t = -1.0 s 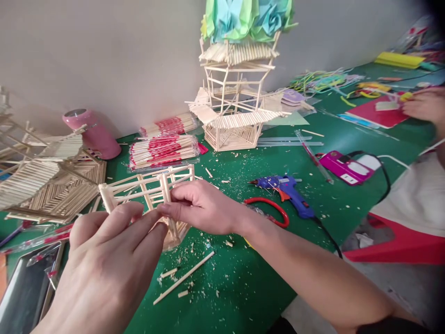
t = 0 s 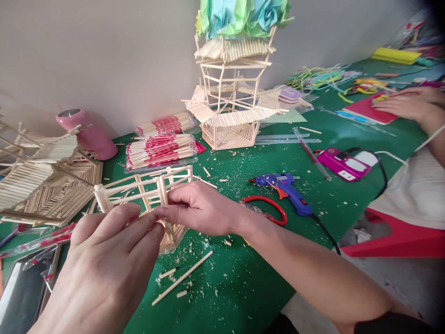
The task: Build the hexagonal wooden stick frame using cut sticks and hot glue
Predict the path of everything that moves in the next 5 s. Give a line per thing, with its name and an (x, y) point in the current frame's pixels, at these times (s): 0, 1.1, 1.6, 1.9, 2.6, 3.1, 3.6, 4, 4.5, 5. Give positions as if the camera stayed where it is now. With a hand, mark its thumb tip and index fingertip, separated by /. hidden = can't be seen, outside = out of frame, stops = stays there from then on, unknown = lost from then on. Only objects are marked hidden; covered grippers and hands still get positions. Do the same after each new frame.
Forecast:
left hand: (156, 237)/(162, 237) (144, 224)/(155, 232) (150, 226)/(157, 231) (151, 230)/(160, 237) (155, 234)/(157, 240) (153, 235)/(157, 241) (154, 232)/(158, 235) (109, 271)/(123, 241) (144, 245)/(156, 236) unknown
right hand: (150, 215)/(178, 223) (145, 204)/(178, 210) (146, 208)/(182, 214) (145, 210)/(177, 217) (146, 213)/(180, 217) (149, 213)/(180, 218) (147, 212)/(179, 219) (155, 199)/(177, 210) (153, 206)/(182, 213) (162, 196)/(183, 209)

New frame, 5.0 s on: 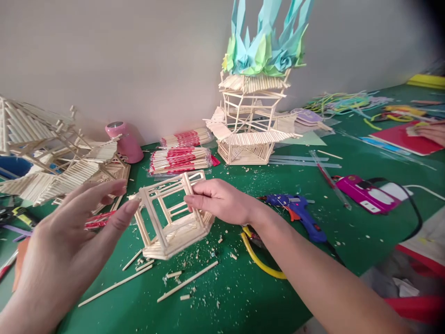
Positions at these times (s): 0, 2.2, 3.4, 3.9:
hexagonal wooden stick frame: (172, 215) (138, 267) (156, 267) (156, 268)
right hand: (183, 198)/(198, 213) (170, 239)/(164, 242) (190, 251)/(183, 259) (190, 251)/(182, 262)

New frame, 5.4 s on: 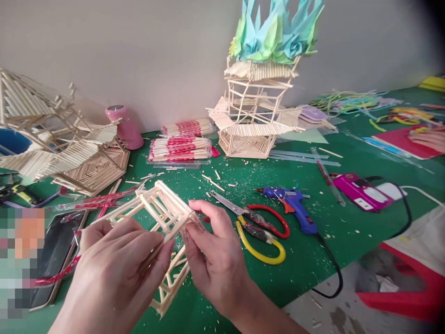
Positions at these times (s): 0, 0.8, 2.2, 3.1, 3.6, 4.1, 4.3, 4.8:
left hand: (168, 245)/(159, 260) (168, 247)/(161, 259) (167, 249)/(162, 259) (174, 243)/(161, 258) (171, 237)/(165, 251) (175, 231)/(161, 257) stops
right hand: (189, 233)/(181, 232) (190, 235)/(180, 232) (189, 237)/(180, 240) (188, 231)/(179, 242) (191, 230)/(182, 243) (194, 227)/(185, 237) (193, 225)/(184, 234) (193, 224)/(184, 236)

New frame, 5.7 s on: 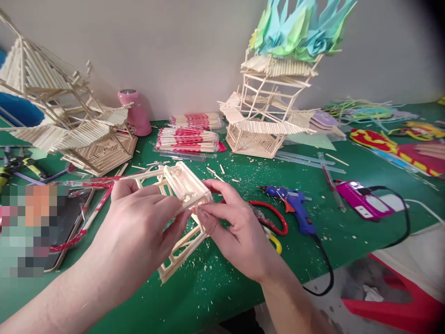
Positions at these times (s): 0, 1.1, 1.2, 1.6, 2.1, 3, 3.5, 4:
hexagonal wooden stick frame: (167, 218) (165, 217) (165, 217) (165, 216) (165, 216) (177, 191) (181, 179) (175, 179)
left hand: (184, 209)/(167, 231) (185, 210)/(172, 226) (183, 208)/(172, 225) (184, 209)/(170, 226) (183, 210)/(167, 227) (185, 117)/(181, 86) (172, 209)/(163, 179) (161, 205)/(173, 186)
right hand: (200, 213)/(190, 221) (198, 217)/(192, 217) (199, 215)/(193, 220) (202, 210)/(193, 223) (203, 220)/(196, 211) (191, 166)/(192, 172) (200, 151)/(204, 169) (203, 158)/(203, 163)

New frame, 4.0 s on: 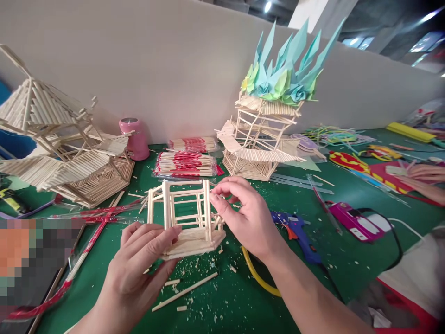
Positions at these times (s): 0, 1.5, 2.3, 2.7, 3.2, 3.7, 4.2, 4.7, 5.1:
hexagonal wooden stick frame: (185, 219) (205, 230) (203, 237) (185, 246) (178, 254) (177, 259) stops
left hand: (169, 249)/(184, 229) (211, 244)/(202, 259) (204, 259)/(205, 269) (181, 278)/(168, 312) (174, 284)/(173, 307) (174, 287)/(183, 296) (175, 287)/(184, 297) (171, 288)/(188, 294) (170, 292)/(183, 298)
right hand: (212, 196)/(212, 199) (220, 220)/(232, 241) (218, 233)/(231, 252) (197, 247)/(208, 261) (187, 255)/(200, 272) (190, 250)/(205, 271) (190, 253)/(205, 272) (191, 254)/(204, 272) (191, 256)/(200, 274)

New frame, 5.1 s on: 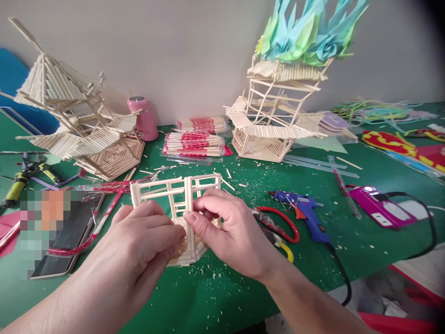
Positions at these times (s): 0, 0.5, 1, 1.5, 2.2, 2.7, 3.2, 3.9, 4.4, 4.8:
hexagonal wooden stick frame: (177, 219) (176, 220) (180, 214) (182, 206) (182, 212) stops
left hand: (168, 240)/(182, 249) (167, 243)/(179, 256) (182, 244)/(194, 230) (157, 239)/(160, 215) (186, 226)/(192, 229) (190, 230)/(189, 243) (186, 232)/(190, 239) (186, 235)/(191, 239) (184, 237)/(189, 250) (183, 237)/(184, 255)
right hand: (187, 214)/(196, 230) (187, 215)/(197, 232) (193, 206)/(209, 227) (205, 194)/(225, 213) (200, 202)/(218, 222) (197, 204)/(215, 223) (196, 206)/(214, 225) (198, 205)/(211, 225) stops

